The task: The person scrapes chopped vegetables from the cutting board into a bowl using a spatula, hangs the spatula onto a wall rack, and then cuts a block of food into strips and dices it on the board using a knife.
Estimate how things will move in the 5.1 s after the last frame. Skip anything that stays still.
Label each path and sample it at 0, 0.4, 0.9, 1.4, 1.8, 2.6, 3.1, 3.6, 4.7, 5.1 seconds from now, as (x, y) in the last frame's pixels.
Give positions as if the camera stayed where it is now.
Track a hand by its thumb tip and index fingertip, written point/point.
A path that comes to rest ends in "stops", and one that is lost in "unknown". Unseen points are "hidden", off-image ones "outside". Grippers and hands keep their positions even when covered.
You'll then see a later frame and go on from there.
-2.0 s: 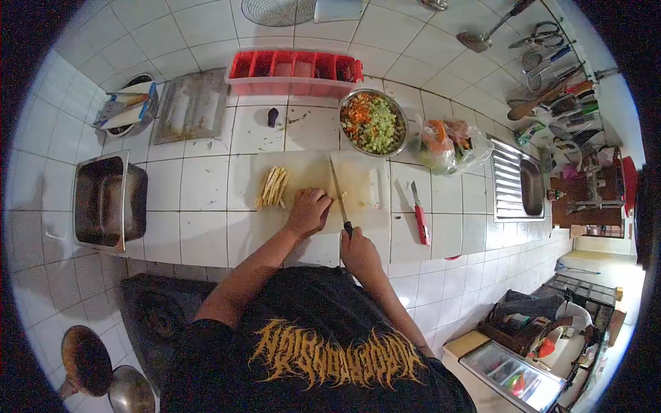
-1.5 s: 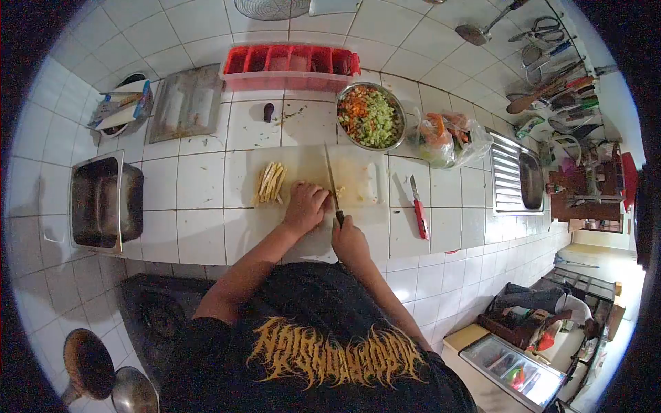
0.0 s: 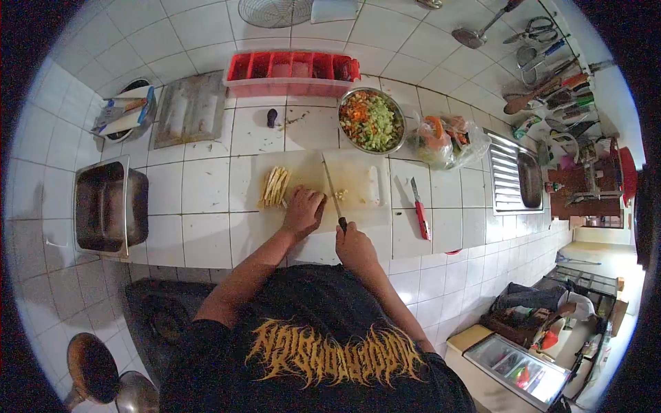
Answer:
black-handled chef's knife: (334, 193) (332, 192) (328, 187) (326, 185) (325, 185) (325, 188) (326, 194) (322, 191) (319, 200) (322, 197)
pale eggplant strip: (327, 196) (326, 197) (324, 197) (324, 199) (324, 197) (323, 198) (319, 201) (319, 201) (314, 201) hidden
right hand: (339, 228)/(349, 233) (338, 228)/(348, 229) (333, 224)/(343, 225) (331, 221)/(342, 223) (332, 222)/(342, 225) (331, 223)/(342, 227) (332, 229)/(343, 232) (327, 225)/(338, 229) (323, 227)/(332, 230) (326, 225)/(331, 228)

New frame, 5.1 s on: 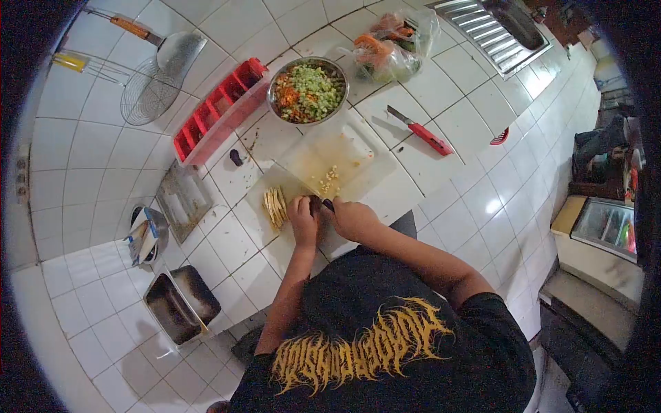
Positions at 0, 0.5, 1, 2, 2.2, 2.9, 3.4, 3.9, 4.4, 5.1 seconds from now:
black-handled chef's knife: (312, 191) (312, 192) (337, 176) (323, 181) (324, 180) (325, 181) (321, 179) (318, 181) (319, 183) (318, 187)
pale eggplant strip: hidden hidden hidden (287, 193) (319, 192) (322, 190) (322, 190) (322, 189) (320, 189) (317, 192)
pile of diced eggplant: (328, 181) (328, 181) (338, 168) stops
left hand: (314, 204)/(312, 200) (314, 205)/(308, 200) (332, 188)/(331, 180) (290, 199)/(283, 197) (317, 199)/(313, 196) (322, 199)/(317, 193) (323, 201)/(317, 193) (322, 201)/(318, 194) (322, 201)/(318, 193) (317, 203)/(311, 194)
right hand: (330, 212)/(341, 210) (330, 218)/(342, 212) (352, 201)/(364, 198) (347, 204)/(360, 203) (349, 204)/(362, 201) (348, 207)/(360, 199) (342, 204)/(353, 197) (338, 207)/(350, 201) stops

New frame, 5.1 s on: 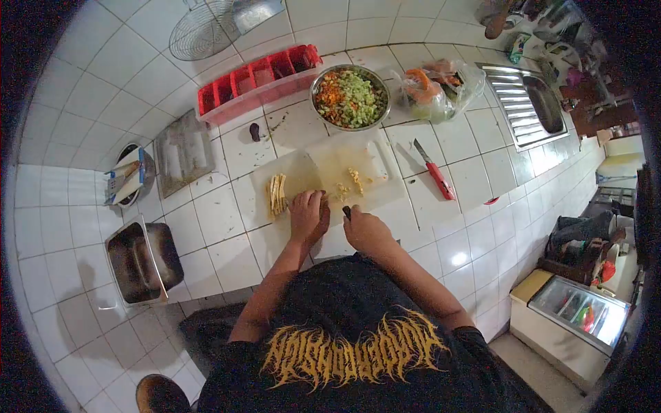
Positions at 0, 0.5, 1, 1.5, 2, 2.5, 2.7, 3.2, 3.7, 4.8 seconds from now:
right hand: (346, 217)/(356, 214) (342, 215)/(351, 212) (341, 216)/(351, 212) (337, 214)/(347, 213) (335, 217)/(347, 215) (333, 216)/(343, 216) (335, 221)/(343, 217) (336, 220)/(340, 221) (350, 211)/(358, 211) (342, 211)/(352, 213)

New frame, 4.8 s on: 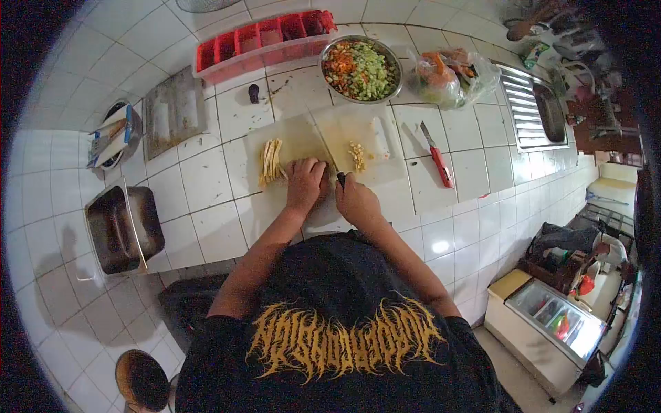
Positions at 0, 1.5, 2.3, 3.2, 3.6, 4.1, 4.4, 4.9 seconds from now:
black-handled chef's knife: (330, 155) (337, 155) (337, 152) (349, 155) (343, 161) (337, 146) (334, 155) (342, 155)
left hand: (323, 171)/(321, 165) (338, 183)/(324, 170) (329, 176)/(323, 170) (333, 170)/(332, 161) (300, 179)/(293, 178) (280, 169)/(271, 169) (267, 164)/(259, 162) (259, 167)/(256, 165)
right hand: (341, 185)/(350, 188) (354, 184)/(362, 185) (348, 183)/(353, 185) (356, 185)/(366, 185) (352, 193)/(361, 194) (350, 180)/(357, 177) (349, 188)/(357, 189) (353, 188)/(362, 190)

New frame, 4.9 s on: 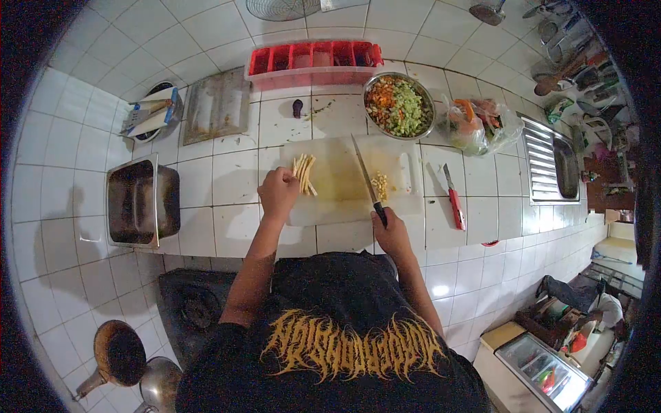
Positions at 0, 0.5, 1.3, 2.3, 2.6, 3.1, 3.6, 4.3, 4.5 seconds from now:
black-handled chef's knife: (369, 182) (370, 179) (363, 187) (358, 184) (359, 181) (356, 185) stops
pale eggplant strip: (294, 169) (347, 185) (353, 187) (352, 188) (351, 189) (348, 189) (346, 188) hidden hidden
left hand: (290, 178)/(288, 175) (342, 191)/(340, 184) (344, 196)/(346, 188) (345, 198)/(348, 189) (343, 198)/(347, 190) (343, 196)/(344, 185) (341, 198)/(345, 188) (338, 197)/(337, 190) (339, 199)/(340, 190)
right hand: (374, 214)/(381, 218) (377, 211)/(382, 215) (368, 219)/(379, 222) (361, 216)/(372, 220) (363, 212)/(374, 219) (359, 215)/(370, 222) (358, 214)/(368, 221) (357, 208)/(366, 212) (357, 211)/(366, 218)

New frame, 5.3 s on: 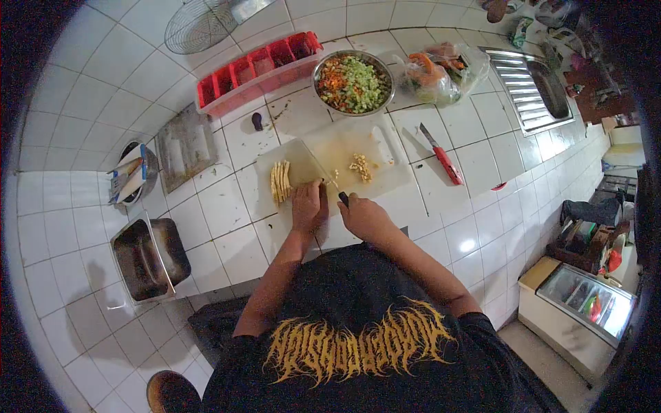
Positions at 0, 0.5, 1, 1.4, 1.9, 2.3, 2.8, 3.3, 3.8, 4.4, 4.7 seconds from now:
black-handled chef's knife: (328, 178) (323, 176) (321, 178) (352, 169) (341, 176) (338, 169) (344, 172) stops
pale eggplant strip: hidden hidden hidden hidden hidden (281, 173) (335, 187) (341, 182) stops
left hand: (323, 193)/(320, 182) (323, 189)/(321, 182) (324, 189)/(319, 181) (348, 175)/(348, 168) (288, 188)/(279, 186) (282, 186)/(278, 186) (331, 194)/(326, 189) (338, 191)/(335, 182) stops
right hand: (340, 204)/(352, 206) (334, 203)/(346, 204) (333, 200)/(346, 203) (361, 192)/(371, 194) (353, 205)/(363, 205) (352, 198)/(364, 200) (357, 199)/(368, 203) (355, 200)/(365, 200) (355, 197)/(368, 198) (357, 199)/(372, 202) (358, 201)/(370, 204)

